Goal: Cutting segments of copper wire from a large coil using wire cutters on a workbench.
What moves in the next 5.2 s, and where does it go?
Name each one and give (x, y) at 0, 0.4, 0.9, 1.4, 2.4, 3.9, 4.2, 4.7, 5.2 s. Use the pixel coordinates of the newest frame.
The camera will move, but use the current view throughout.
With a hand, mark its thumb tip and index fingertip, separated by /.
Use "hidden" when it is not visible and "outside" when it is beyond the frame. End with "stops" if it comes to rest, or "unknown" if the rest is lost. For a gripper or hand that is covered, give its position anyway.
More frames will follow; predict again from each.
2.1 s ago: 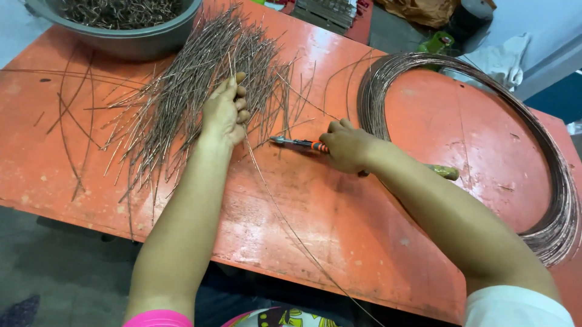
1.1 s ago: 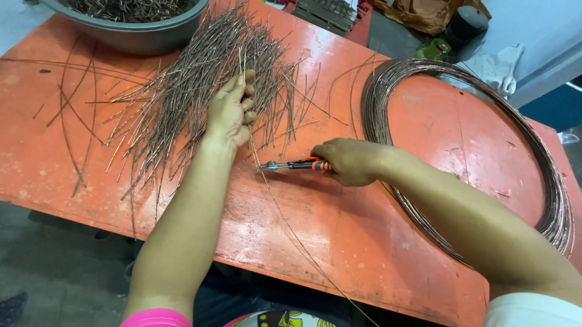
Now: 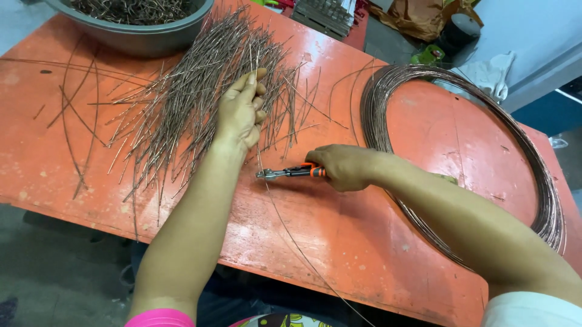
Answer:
orange and black wire cutters: (300, 171) (312, 158) (339, 124) (328, 133) (324, 173) (330, 174) stops
long loose strand of copper wire: (296, 245) (309, 240) (349, 233) (339, 243) (366, 254) (295, 208) (290, 199) (306, 231) (275, 189)
short copper wire measuring piece: (254, 95) (237, 91) (309, 183) (300, 179) (300, 171) (241, 115) (247, 109) (243, 118) (242, 113)
left hand: (252, 76)/(262, 69) (236, 79)/(244, 72) (304, 147)/(313, 144) (297, 150)/(308, 147) (288, 144)/(297, 144) (234, 89)/(245, 89) (242, 90)/(253, 91) (239, 92)/(249, 91) (237, 89)/(242, 85)
right hand: (319, 175)/(316, 172) (329, 165)/(321, 159) (349, 146)/(342, 126) (337, 152)/(333, 138) (324, 191)/(332, 155) (313, 222)/(303, 226) (302, 211)/(300, 219) (333, 192)/(342, 180) (283, 198)/(283, 201)

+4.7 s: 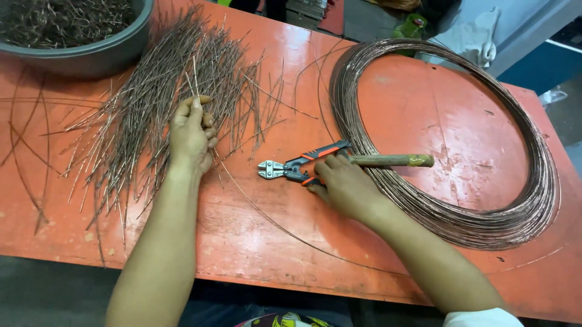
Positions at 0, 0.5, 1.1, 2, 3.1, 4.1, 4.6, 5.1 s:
orange and black wire cutters: (300, 169) (300, 169) (300, 169) (295, 157) (261, 164) (256, 168) (252, 171) (250, 173)
long loose strand of copper wire: (286, 232) (246, 195) (242, 194) (279, 232) (273, 233) (270, 235) (268, 242) (266, 246)
short copper wire measuring piece: (204, 127) (202, 122) (197, 113) (189, 112) (185, 103) (186, 98) stops
left hand: (193, 101)/(205, 98) (191, 98)/(197, 93) (189, 90)/(196, 86) (182, 89)/(191, 83) (179, 85)/(189, 75) (181, 82)/(192, 73) (184, 84)/(195, 75) (178, 80)/(188, 70)
right hand: (309, 189)/(317, 175) (255, 203)/(255, 206) (254, 207)/(259, 208) (317, 179)/(315, 154) (286, 173)/(281, 165) (275, 172)/(263, 167) (267, 173)/(265, 170) (271, 176)/(268, 170)

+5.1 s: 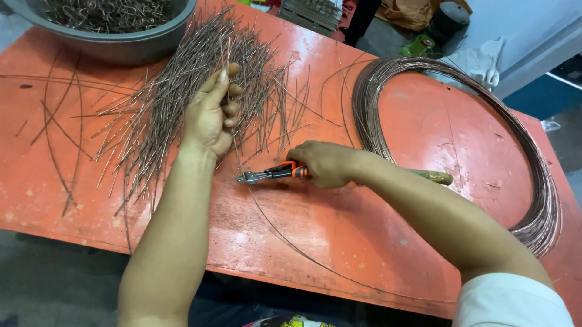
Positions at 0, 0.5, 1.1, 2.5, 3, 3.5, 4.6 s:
orange and black wire cutters: (280, 172) (287, 163) (286, 117) (279, 124) (294, 139) (292, 172) (288, 175)
long loose strand of copper wire: (291, 245) (302, 245) (309, 232) (282, 264) (284, 253) (293, 251) (298, 256)
short copper wire measuring piece: (227, 93) (185, 101) (258, 177) (247, 181) (218, 135) (225, 95) (235, 95)
left hand: (223, 75)/(232, 66) (170, 81)/(177, 71) (251, 139)/(258, 134) (243, 144)/(252, 139) (211, 110)/(222, 103) (224, 72)/(234, 65) (232, 74)/(245, 68)
right hand: (300, 176)/(296, 170) (309, 172)/(299, 163) (297, 139)/(294, 127) (288, 144)/(283, 134) (306, 158)/(294, 140) (305, 184)/(301, 179) (300, 188)/(287, 175)

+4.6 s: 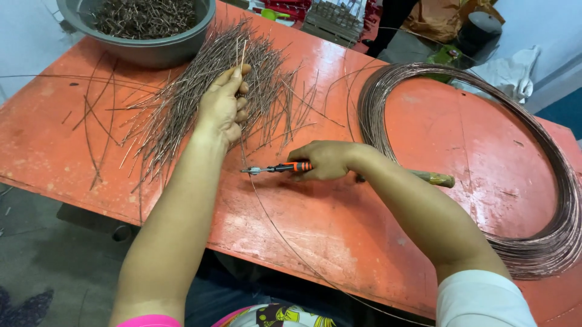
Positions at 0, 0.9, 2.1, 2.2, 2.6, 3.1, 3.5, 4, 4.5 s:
orange and black wire cutters: (285, 167) (281, 117) (276, 121) (274, 121) (277, 126) (279, 158) stops
long loose strand of copper wire: (289, 243) (290, 238) (270, 251) (269, 251) (270, 242) (284, 239) stops
short copper wire measuring piece: (238, 91) (247, 170) (242, 172) (242, 171) (216, 127) (220, 83) (222, 81) (232, 81) (234, 82)
left hand: (236, 72)/(248, 67) (244, 130)/(252, 127) (239, 134)/(248, 131) (238, 134)/(247, 130) (209, 104)/(221, 99) (218, 62)/(228, 58) (221, 59)/(230, 56) (233, 58)/(243, 54) (235, 60)/(244, 55)
right hand: (295, 179)/(286, 168) (290, 140)/(284, 127) (283, 143)/(279, 132) (280, 142)/(279, 134) (286, 145)/(279, 132) (292, 172)/(285, 164) (295, 172)/(291, 165) stops

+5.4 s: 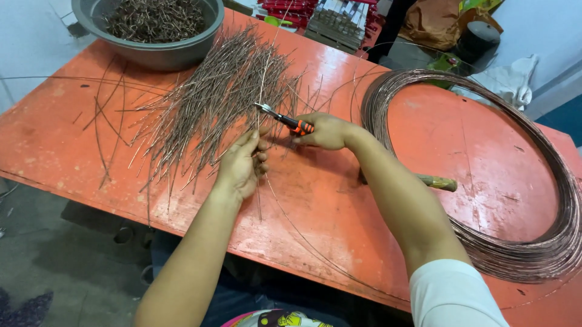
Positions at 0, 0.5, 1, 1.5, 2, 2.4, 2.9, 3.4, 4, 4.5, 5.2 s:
orange and black wire cutters: (289, 122) (289, 119) (282, 123) (285, 120) (289, 157) (289, 159) (287, 159) (285, 123) (293, 128) (287, 130) (299, 143)
long loose strand of copper wire: (305, 238) (297, 240) (289, 242) (297, 239) (311, 223) (314, 225) (315, 227) (331, 210) (329, 223) (324, 223) (340, 215)
short copper wire measuring piece: (257, 168) (258, 168) (250, 172) (231, 134) (215, 98) (226, 95) (227, 93) (254, 172) (272, 180) (271, 180) (266, 157)
left hand: (256, 132)/(264, 129) (256, 128)/(265, 125) (247, 136)/(256, 132) (223, 117)/(232, 113) (207, 80)/(217, 74) (218, 77)/(228, 71) (219, 74)/(230, 68) (246, 133)/(253, 128) (266, 144)/(275, 140) (261, 147)/(269, 144) (254, 134)/(261, 132)
right hand: (296, 143)/(290, 131) (294, 139)/(289, 129) (287, 141)/(287, 136) (288, 139)/(295, 138) (299, 169)/(290, 159) (302, 170)/(290, 160) (300, 170)/(288, 159) (294, 145)/(286, 134) (303, 147)/(294, 137) (295, 150)/(294, 143) (312, 163)/(308, 149)

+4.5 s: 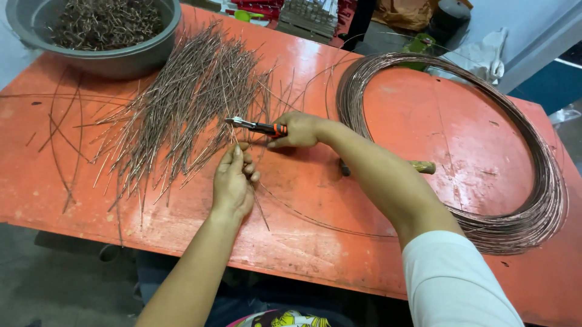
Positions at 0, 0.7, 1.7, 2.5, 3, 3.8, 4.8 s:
orange and black wire cutters: (263, 128) (276, 141) (335, 151) (334, 146) (326, 149) (326, 152) (297, 166)
long loose strand of copper wire: (309, 219) (324, 209) (335, 188) (343, 189) (340, 190) (339, 193) hidden
short copper wire measuring piece: (250, 182) (243, 159) (249, 120) (254, 118) (255, 114) (258, 116) (231, 103)
left hand: (236, 148)/(244, 144) (227, 136)/(235, 133) (238, 103)/(246, 98) (243, 102)/(251, 97) (246, 100)/(254, 95) (252, 99)/(259, 95) (231, 93)/(238, 90)
right hand: (272, 148)/(271, 140) (290, 159)/(286, 146) (359, 158)/(351, 149) (364, 145)/(355, 139) (358, 145)/(349, 140) (345, 141)/(345, 136) (311, 180)/(317, 157)

